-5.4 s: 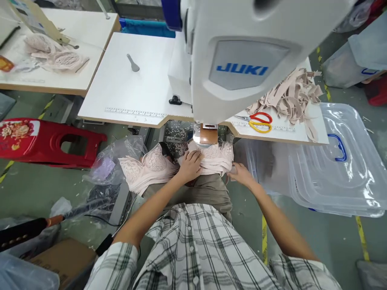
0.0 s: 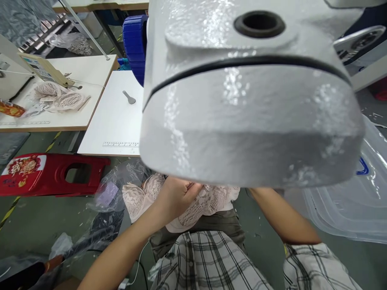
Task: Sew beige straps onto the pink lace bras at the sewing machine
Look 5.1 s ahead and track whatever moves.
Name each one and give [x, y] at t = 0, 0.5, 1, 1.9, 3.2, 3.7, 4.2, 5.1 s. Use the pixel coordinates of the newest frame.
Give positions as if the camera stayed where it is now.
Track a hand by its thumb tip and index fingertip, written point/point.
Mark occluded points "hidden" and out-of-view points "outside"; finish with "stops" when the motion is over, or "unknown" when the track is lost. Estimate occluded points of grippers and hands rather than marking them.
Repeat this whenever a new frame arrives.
pink lace bra: [200, 203] [202, 203] [211, 196] [207, 192] [215, 193] [212, 191] [206, 197] [206, 197]
left hand: [203, 180]/[209, 182] [201, 181]/[207, 180] [198, 181]/[203, 181] [202, 185]/[205, 182] [211, 191]/[211, 175] [192, 182]/[190, 170] [190, 174]/[186, 179] [196, 175]/[190, 174]

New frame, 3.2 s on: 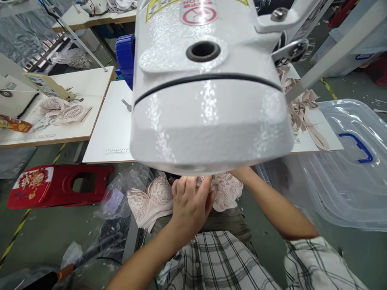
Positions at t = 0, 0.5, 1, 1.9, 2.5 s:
pink lace bra: [215, 190] [211, 189] [206, 195] [207, 195] [220, 204]
left hand: [211, 189]/[209, 173] [192, 181]/[189, 169] [189, 173]/[186, 179] [195, 175]/[190, 174] [209, 213]/[202, 218]

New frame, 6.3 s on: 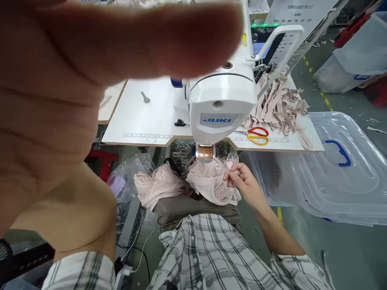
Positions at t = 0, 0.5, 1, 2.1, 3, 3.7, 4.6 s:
pink lace bra: [213, 182] [221, 182] [217, 180] [231, 185] [225, 186] [214, 187] [218, 179]
beige strap: [230, 171] [233, 172] [263, 164] [235, 180] [231, 177] [203, 178] [204, 175]
right hand: [231, 171]/[232, 173] [237, 178]/[239, 186] [264, 166]/[272, 165] [232, 171]/[230, 165] [244, 181]/[238, 171] [204, 189]/[203, 191] [206, 179]/[203, 182]

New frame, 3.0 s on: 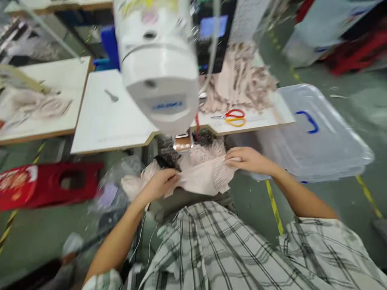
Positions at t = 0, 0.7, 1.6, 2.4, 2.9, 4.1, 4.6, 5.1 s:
pink lace bra: [204, 174] [193, 177] [195, 169] [193, 170] [193, 172] [190, 164] [192, 164] [186, 165]
beige strap: [209, 164] [181, 171] [181, 168] [183, 163] [193, 156] [184, 144] stops
left hand: [179, 177]/[178, 184] [177, 174]/[181, 175] [180, 165]/[180, 166] [179, 161]/[181, 164] [185, 161]/[186, 162] [178, 151]/[177, 151] [171, 153]/[180, 147] [169, 151]/[180, 146]
right hand: [222, 165]/[216, 157] [184, 182]/[183, 184] [183, 172]/[180, 175] [187, 162]/[183, 166] [190, 158]/[189, 163] [186, 147]/[187, 151] [183, 144]/[180, 143] [188, 150]/[189, 135]

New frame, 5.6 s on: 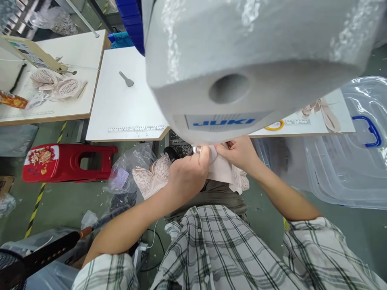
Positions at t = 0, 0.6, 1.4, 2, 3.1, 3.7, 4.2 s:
pink lace bra: [221, 170] [222, 167] [219, 167] [222, 181] [205, 187] [220, 184] [209, 188]
beige strap: [212, 151] [213, 150] [210, 149] [216, 155] [192, 169] [199, 168] [194, 170]
red and yellow scissors: [272, 124] [272, 124] [272, 124] [272, 124] [272, 124] [271, 120] [243, 189]
left hand: [200, 159]/[205, 147] [200, 158]/[205, 148] [196, 159]/[203, 147] [206, 174]/[205, 177] [190, 172]/[191, 182] [199, 169]/[194, 178] [191, 165]/[196, 173]
right hand: [217, 144]/[212, 146] [217, 142]/[219, 147] [216, 143]/[215, 143] [217, 177]/[219, 180] [196, 171]/[191, 164] [264, 124]/[259, 115] [246, 186]/[245, 174]

